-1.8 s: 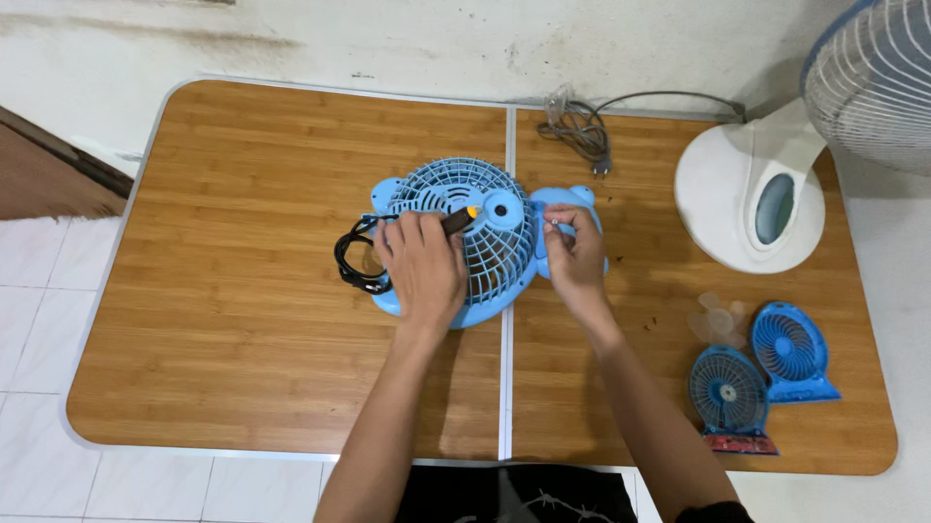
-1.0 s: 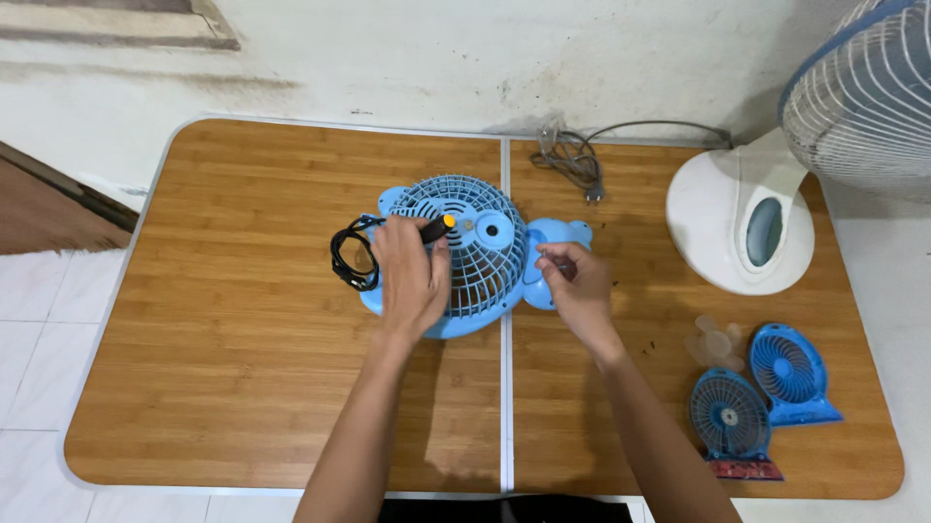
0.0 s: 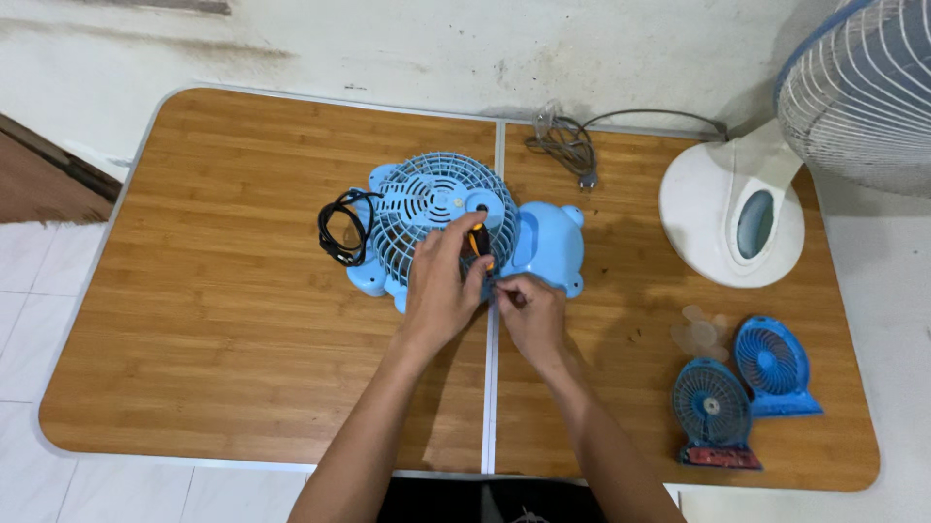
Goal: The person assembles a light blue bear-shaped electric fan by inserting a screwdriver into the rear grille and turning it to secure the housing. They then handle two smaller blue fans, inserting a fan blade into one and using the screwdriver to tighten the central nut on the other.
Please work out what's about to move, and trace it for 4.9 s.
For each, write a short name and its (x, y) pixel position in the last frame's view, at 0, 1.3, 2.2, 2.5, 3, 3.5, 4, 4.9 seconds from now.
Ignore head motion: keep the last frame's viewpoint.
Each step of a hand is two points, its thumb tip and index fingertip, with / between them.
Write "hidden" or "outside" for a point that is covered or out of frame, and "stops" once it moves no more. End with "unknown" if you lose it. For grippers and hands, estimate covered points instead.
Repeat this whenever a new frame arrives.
black and yellow screwdriver: (480, 243) (488, 261) (493, 262) (495, 265) (500, 262) stops
left hand: (488, 259)/(481, 215) (501, 273)/(502, 241) (500, 274)/(506, 245) (506, 272)/(509, 243) (500, 270)/(511, 243) (514, 271)/(511, 242) stops
right hand: (498, 289)/(500, 282) (502, 290)/(507, 279) (497, 290)/(500, 280) (504, 282)/(508, 271) stops

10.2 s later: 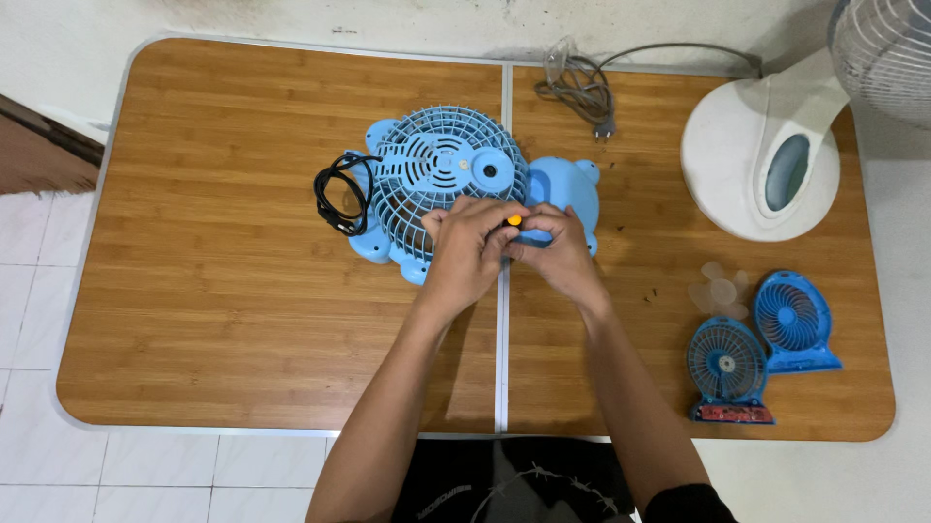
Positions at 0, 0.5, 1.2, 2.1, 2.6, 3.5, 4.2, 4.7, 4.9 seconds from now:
left hand: (514, 231)/(525, 213) (536, 230)/(510, 222) (536, 232)/(513, 207) (535, 230)/(513, 207) (511, 233)/(525, 217) (523, 240)/(528, 219) (517, 233)/(526, 212) (535, 227)/(513, 217) (524, 232)/(524, 216)

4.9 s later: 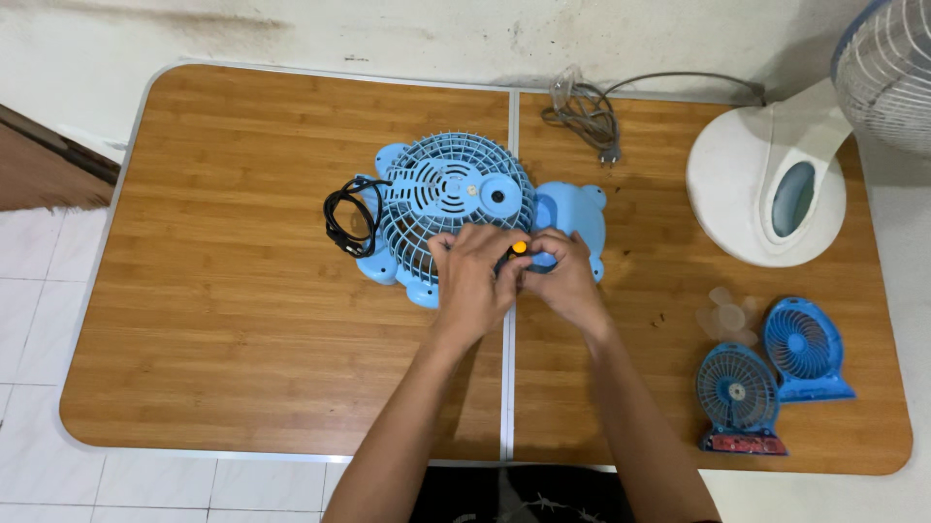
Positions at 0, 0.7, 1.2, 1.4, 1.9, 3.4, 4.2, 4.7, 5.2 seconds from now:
left hand: (529, 258)/(528, 242) (536, 252)/(516, 244) (535, 260)/(518, 227) (542, 252)/(514, 244) (529, 260)/(529, 239) (526, 258)/(527, 240) (535, 255)/(517, 242) (537, 253)/(516, 226) (535, 254)/(521, 241)

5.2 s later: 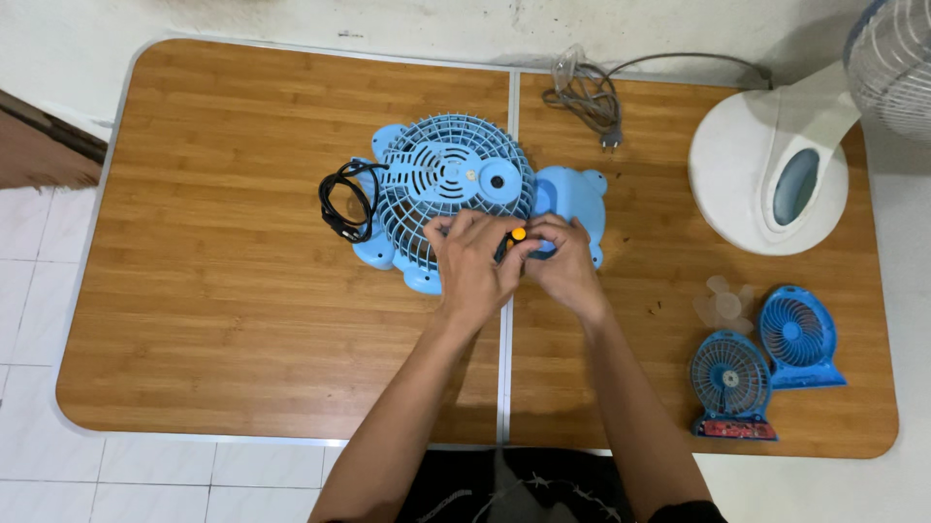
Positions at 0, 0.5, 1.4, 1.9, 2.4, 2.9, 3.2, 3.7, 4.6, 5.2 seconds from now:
black and yellow screwdriver: (515, 237) (517, 235) (522, 233) (519, 231) (538, 213) (683, 273) (682, 293) (674, 294) (423, 234) (377, 251)
light blue bear-shaped fan: (470, 200) (470, 200) (470, 200) (470, 200) (470, 200) (470, 200) (470, 200) (470, 200) (470, 200) (500, 201)
left hand: (537, 242)/(522, 228) (543, 246)/(515, 225) (538, 246)/(524, 223) (528, 239)/(527, 222) (547, 222)/(548, 191) (696, 290)/(695, 268) (682, 302)/(685, 291) (674, 306)/(684, 285) (450, 232)/(442, 213) (399, 256)/(383, 223)
right hand: (522, 257)/(523, 242) (518, 255)/(527, 245) (514, 257)/(519, 246) (515, 255)/(525, 241) (580, 246)/(579, 233) (717, 305)/(712, 303) (694, 306)/(693, 299) (687, 303)/(694, 299) (474, 247)/(478, 237) (417, 226)/(410, 219)

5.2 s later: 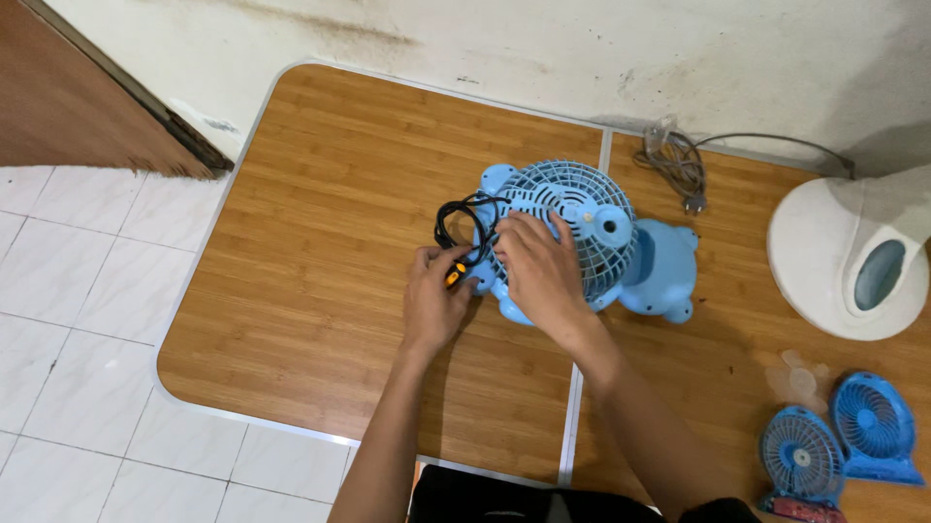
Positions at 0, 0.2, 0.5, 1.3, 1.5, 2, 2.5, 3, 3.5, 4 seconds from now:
black and yellow screwdriver: (457, 273) (466, 274) (476, 278) (489, 256) (496, 259) (502, 266) (507, 268) (521, 270) (527, 277) (528, 278)
light blue bear-shaped fan: (576, 241) (581, 237) (601, 242) (609, 243) stops
left hand: (476, 281)/(467, 248) (483, 281)/(475, 250) (494, 281)/(484, 256) (496, 263)/(490, 236) (509, 268)/(496, 236) (514, 273)/(503, 240) (518, 277)/(509, 247) (532, 281)/(526, 253) (535, 288)/(535, 262) (534, 289)/(534, 263)
right hand: (504, 255)/(499, 249) (513, 254)/(511, 250) (543, 271)/(541, 270) (533, 295)/(552, 274) (531, 297)/(551, 276) (527, 301)/(547, 277) (526, 300)/(546, 276) (524, 292)/(535, 269) (524, 296)/(537, 274) (540, 295)/(541, 274)

